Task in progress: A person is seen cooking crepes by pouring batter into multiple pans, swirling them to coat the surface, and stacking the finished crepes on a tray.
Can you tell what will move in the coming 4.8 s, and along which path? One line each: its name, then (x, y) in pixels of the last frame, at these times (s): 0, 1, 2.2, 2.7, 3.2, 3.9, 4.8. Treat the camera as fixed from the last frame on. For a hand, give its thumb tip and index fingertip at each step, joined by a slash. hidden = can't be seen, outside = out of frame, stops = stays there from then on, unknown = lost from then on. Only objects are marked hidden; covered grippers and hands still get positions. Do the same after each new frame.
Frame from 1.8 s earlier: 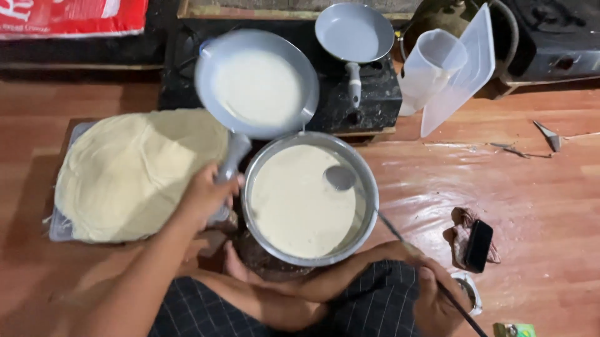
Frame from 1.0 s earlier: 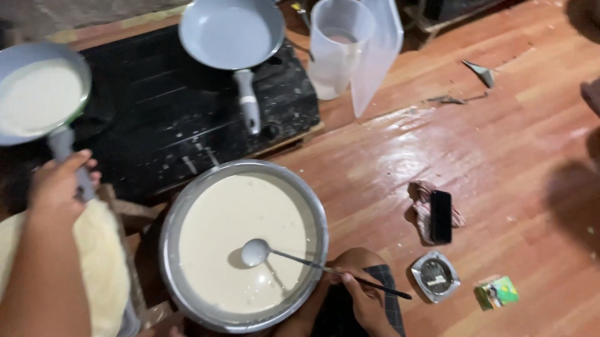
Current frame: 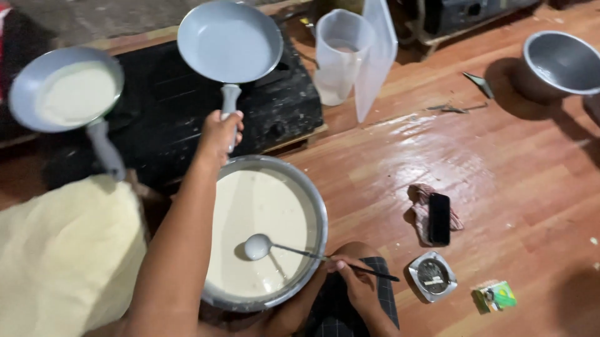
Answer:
grey frying pan: (230, 43) (157, 200) (156, 227) (221, 280) (247, 267) (196, 292) (204, 286)
long-handled metal ladle: (317, 256) (308, 263) (301, 273) (285, 284) (281, 333) (266, 334) (284, 334)
left hand: (237, 115)/(237, 119) outside/(140, 325) outside outside outside outside outside
right hand: (341, 265)/(331, 260) (326, 265)/(322, 261) (318, 273)/(315, 267) (299, 286)/(298, 278) outside outside outside

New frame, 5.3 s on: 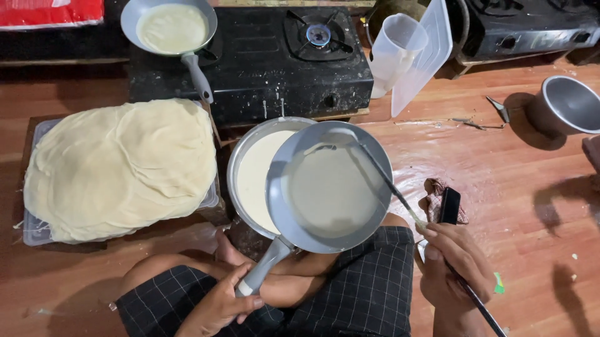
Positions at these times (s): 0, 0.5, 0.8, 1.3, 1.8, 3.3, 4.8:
grey frying pan: (329, 187) (326, 186) (327, 185) (333, 187) (309, 110) (318, 16) (318, 16)
long-handled metal ladle: (412, 215) (407, 211) (408, 209) (407, 206) (418, 191) (338, 223) hidden
left hand: (259, 300)/(255, 267) (260, 300)/(257, 266) (262, 300)/(258, 264) (265, 299)/(263, 264) (267, 191)/(258, 166) (184, 252)/(187, 230) (33, 141)/(37, 144)
right hand: (425, 241)/(429, 235) (418, 238)/(421, 231) (420, 236)/(424, 229) (420, 232)/(424, 224) (439, 224)/(439, 216) (298, 193)/(297, 180) (82, 132)/(69, 122)

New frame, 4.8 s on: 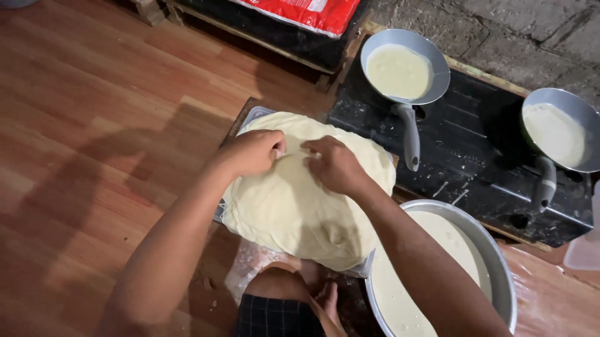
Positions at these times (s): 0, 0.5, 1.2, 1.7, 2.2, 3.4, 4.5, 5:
thin pale crepe: (289, 192) (275, 190) (284, 219) (300, 212) (292, 195) (285, 190) (280, 136) (283, 127)
left hand: (277, 153)/(276, 155) (266, 173)/(265, 153) (264, 208)/(264, 201) (286, 190)/(286, 182) (264, 165)/(267, 161) (265, 155)/(270, 150) (261, 132)/(267, 119) (268, 116)/(269, 110)
right hand: (310, 162)/(305, 147) (284, 157)/(280, 154) (307, 199)/(302, 200) (328, 196)/(325, 195) (346, 171)/(338, 164) (279, 160)/(279, 155) (286, 125)/(288, 123) (289, 115)/(290, 112)

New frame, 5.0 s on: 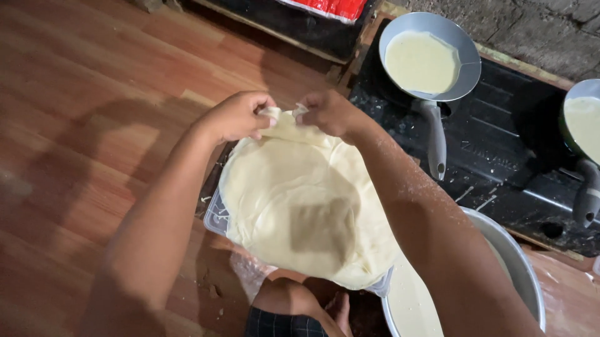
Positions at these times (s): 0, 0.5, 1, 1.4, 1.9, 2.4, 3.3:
thin pale crepe: (291, 133) (301, 112) (385, 102) (328, 245) (328, 245) (317, 245) (328, 285)
left hand: (273, 122)/(274, 113) (291, 88)/(298, 79) (369, 68)/(378, 54) (297, 234)/(312, 203) (285, 207)/(284, 186) (308, 206)/(312, 204) (303, 271)/(303, 263)
right hand: (297, 121)/(298, 115) (312, 106)/(309, 105) (407, 86)/(402, 77) (423, 303)/(409, 263) (367, 259)/(371, 246) (342, 241)/(347, 240) (377, 258)/(374, 250)

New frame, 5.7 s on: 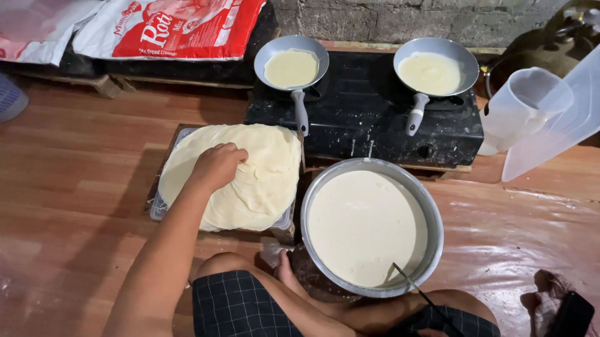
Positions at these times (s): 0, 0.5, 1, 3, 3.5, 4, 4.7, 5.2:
long-handled metal ladle: hidden hidden (429, 296) (433, 284) (429, 277) (420, 268) (428, 269) (427, 267)
left hand: (236, 160)/(242, 163) (239, 163)/(243, 164) (246, 169)/(248, 167) unknown

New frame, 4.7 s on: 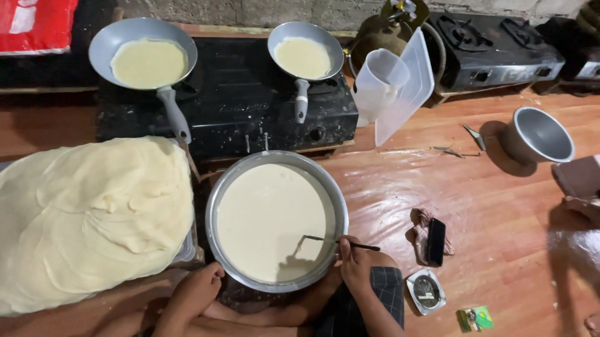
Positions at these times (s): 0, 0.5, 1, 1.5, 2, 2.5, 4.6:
long-handled metal ladle: (337, 242) (336, 240) (299, 272) (303, 280) stops
left hand: (214, 280)/(220, 279) (215, 284)/(215, 290) (210, 287)/(211, 291) (214, 284)/(211, 288) (221, 282)/(217, 284) (218, 283)/(213, 283) (297, 300)/(301, 287)
right hand: (344, 241)/(338, 239) (346, 238)/(337, 236) (305, 292)/(306, 279) (359, 222)/(354, 223) (372, 215)/(365, 216) (370, 214)/(365, 216) (358, 216)/(357, 221)

